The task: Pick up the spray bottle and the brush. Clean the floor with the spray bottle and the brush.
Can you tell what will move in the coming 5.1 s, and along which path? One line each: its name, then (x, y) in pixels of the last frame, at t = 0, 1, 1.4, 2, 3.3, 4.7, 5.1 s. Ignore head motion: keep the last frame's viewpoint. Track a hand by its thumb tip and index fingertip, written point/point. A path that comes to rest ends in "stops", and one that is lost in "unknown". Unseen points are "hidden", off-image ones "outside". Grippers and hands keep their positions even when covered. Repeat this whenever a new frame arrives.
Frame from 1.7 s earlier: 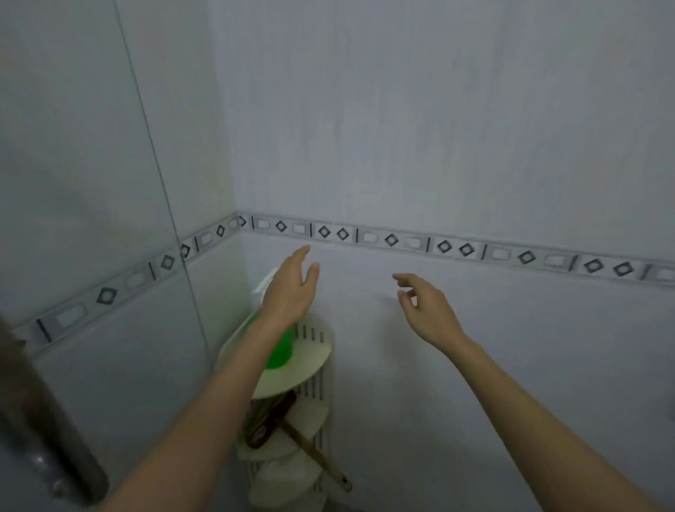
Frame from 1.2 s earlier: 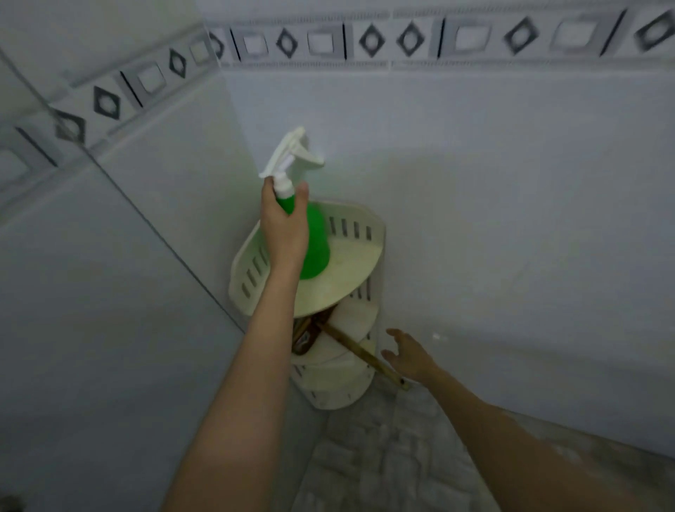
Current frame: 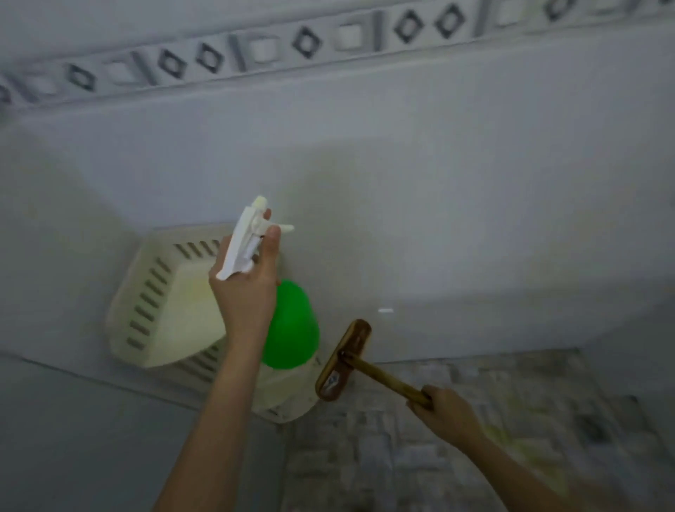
green spray bottle: (280, 306) (469, 463) (454, 469) (444, 444) (450, 423) (460, 415) (453, 413)
wooden scrub brush: (371, 371) outside outside (553, 484) (528, 433) (508, 401) (500, 401)
left hand: (271, 227)/(264, 219) (535, 471)/(532, 474) (516, 481)/(499, 480) (494, 430)/(480, 437) (486, 398)/(484, 406) (496, 391)/(491, 396) (488, 387)/(480, 391)
right hand: (410, 402)/(425, 411) outside outside (566, 494)/(569, 495) (543, 427)/(549, 435) (521, 425)/(523, 411) (510, 422)/(514, 408)

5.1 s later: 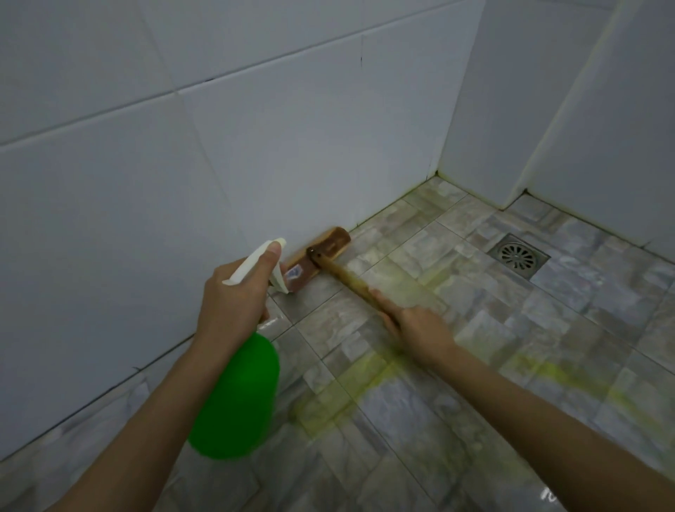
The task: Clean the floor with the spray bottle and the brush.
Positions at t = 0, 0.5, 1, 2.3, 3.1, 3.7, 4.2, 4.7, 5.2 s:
green spray bottle: (241, 375) (247, 377) (263, 370) outside outside (470, 503) (456, 419) (472, 423) (640, 483)
wooden scrub brush: (340, 273) (351, 268) (397, 240) (647, 423) outside (656, 367) (611, 270) outside outside
left hand: (276, 235)/(282, 273) (279, 240)/(295, 266) (294, 234)/(313, 264) (510, 401)/(495, 398) (604, 408)/(614, 443) (557, 351)/(561, 377) (519, 290)/(527, 321) (540, 300)/(545, 330) outside
right hand: (384, 308)/(377, 278) (407, 296)/(395, 271) (442, 269)/(434, 248) outside outside outside (651, 306)/(622, 276) outside outside

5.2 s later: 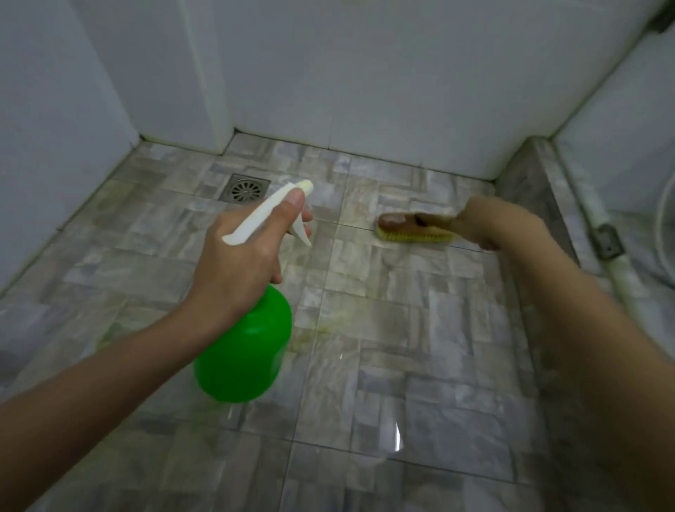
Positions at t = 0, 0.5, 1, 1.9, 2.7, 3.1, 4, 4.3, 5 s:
green spray bottle: (251, 325) (322, 342) (328, 412) (234, 488) outside outside hidden hidden hidden
wooden scrub brush: (430, 223) (485, 210) (506, 335) (400, 351) (309, 417) (203, 463) outside outside outside
left hand: (293, 186)/(312, 210) (365, 218)/(379, 243) (371, 268)/(397, 292) (293, 315)/(315, 325) (94, 358)/(142, 373) outside unknown
right hand: (460, 219)/(471, 232) (506, 223)/(515, 228) (542, 338)/(553, 348) (439, 373)/(423, 348) (352, 412)/(326, 393) (242, 452)/(226, 451) (28, 475)/outside outside (14, 382)/outside

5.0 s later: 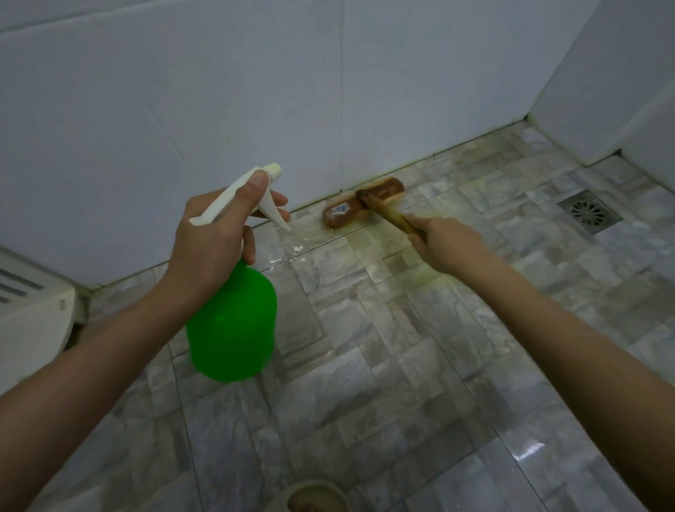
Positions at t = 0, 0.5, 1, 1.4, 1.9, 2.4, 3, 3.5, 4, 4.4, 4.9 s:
green spray bottle: (234, 301) (270, 277) (281, 281) (295, 296) (337, 302) (356, 311) (354, 298) (286, 297) (250, 298) (263, 293) (304, 277)
wooden scrub brush: (383, 210) (453, 229) (452, 212) (470, 280) (495, 268) (564, 326) (502, 309) (449, 323) (379, 232) (402, 209) (443, 189)
left hand: (262, 163)/(291, 182) (297, 144)/(326, 161) (313, 160)/(337, 169) (335, 177)/(354, 186) (387, 189)/(408, 214) (413, 203)/(425, 232) (412, 191)/(423, 217) (326, 178)/(346, 187) (283, 159)/(310, 168) (290, 161)/(316, 184) (334, 164)/(354, 197)
right hand: (409, 231)/(400, 213) (486, 227)/(498, 239) (477, 230)/(478, 237) (496, 294)/(471, 279) (524, 303)/(517, 290) (609, 341)/(619, 354) (553, 346)/(529, 320) (486, 326)/(473, 323) (410, 256)/(399, 240) (432, 238)/(426, 217) (487, 229)/(481, 203)

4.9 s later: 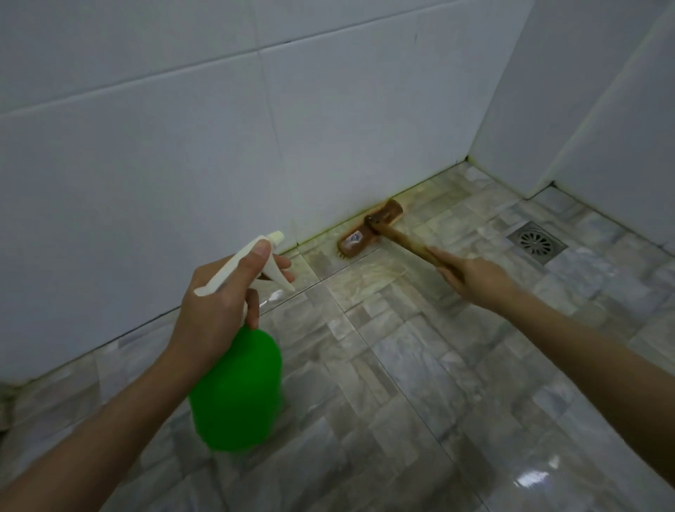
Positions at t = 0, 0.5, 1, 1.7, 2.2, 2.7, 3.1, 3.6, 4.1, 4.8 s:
green spray bottle: (238, 364) (307, 328) (345, 323) (359, 327) (361, 330) (359, 333) (340, 330) (319, 319) (308, 295) (335, 304)
wooden scrub brush: (394, 235) (469, 192) (522, 214) (566, 240) (589, 232) (576, 234) (489, 323) (403, 249) (397, 219) (494, 198)
left hand: (261, 242)/(290, 268) (331, 223)/(351, 248) (377, 231)/(392, 256) (392, 231)/(408, 256) (396, 234)/(412, 260) (395, 231)/(411, 256) (372, 229)/(389, 252) (342, 217)/(367, 238) (325, 207)/(347, 237) (357, 219)/(375, 245)
right hand: (441, 271)/(431, 245) (487, 219)/(484, 205) (549, 232)/(547, 236) (605, 253)/(600, 255) (619, 258)/(603, 242) (601, 260)/(579, 242) (535, 343)/(488, 319) (451, 276)/(437, 253) (449, 257)/(440, 233) (518, 224)/(513, 210)

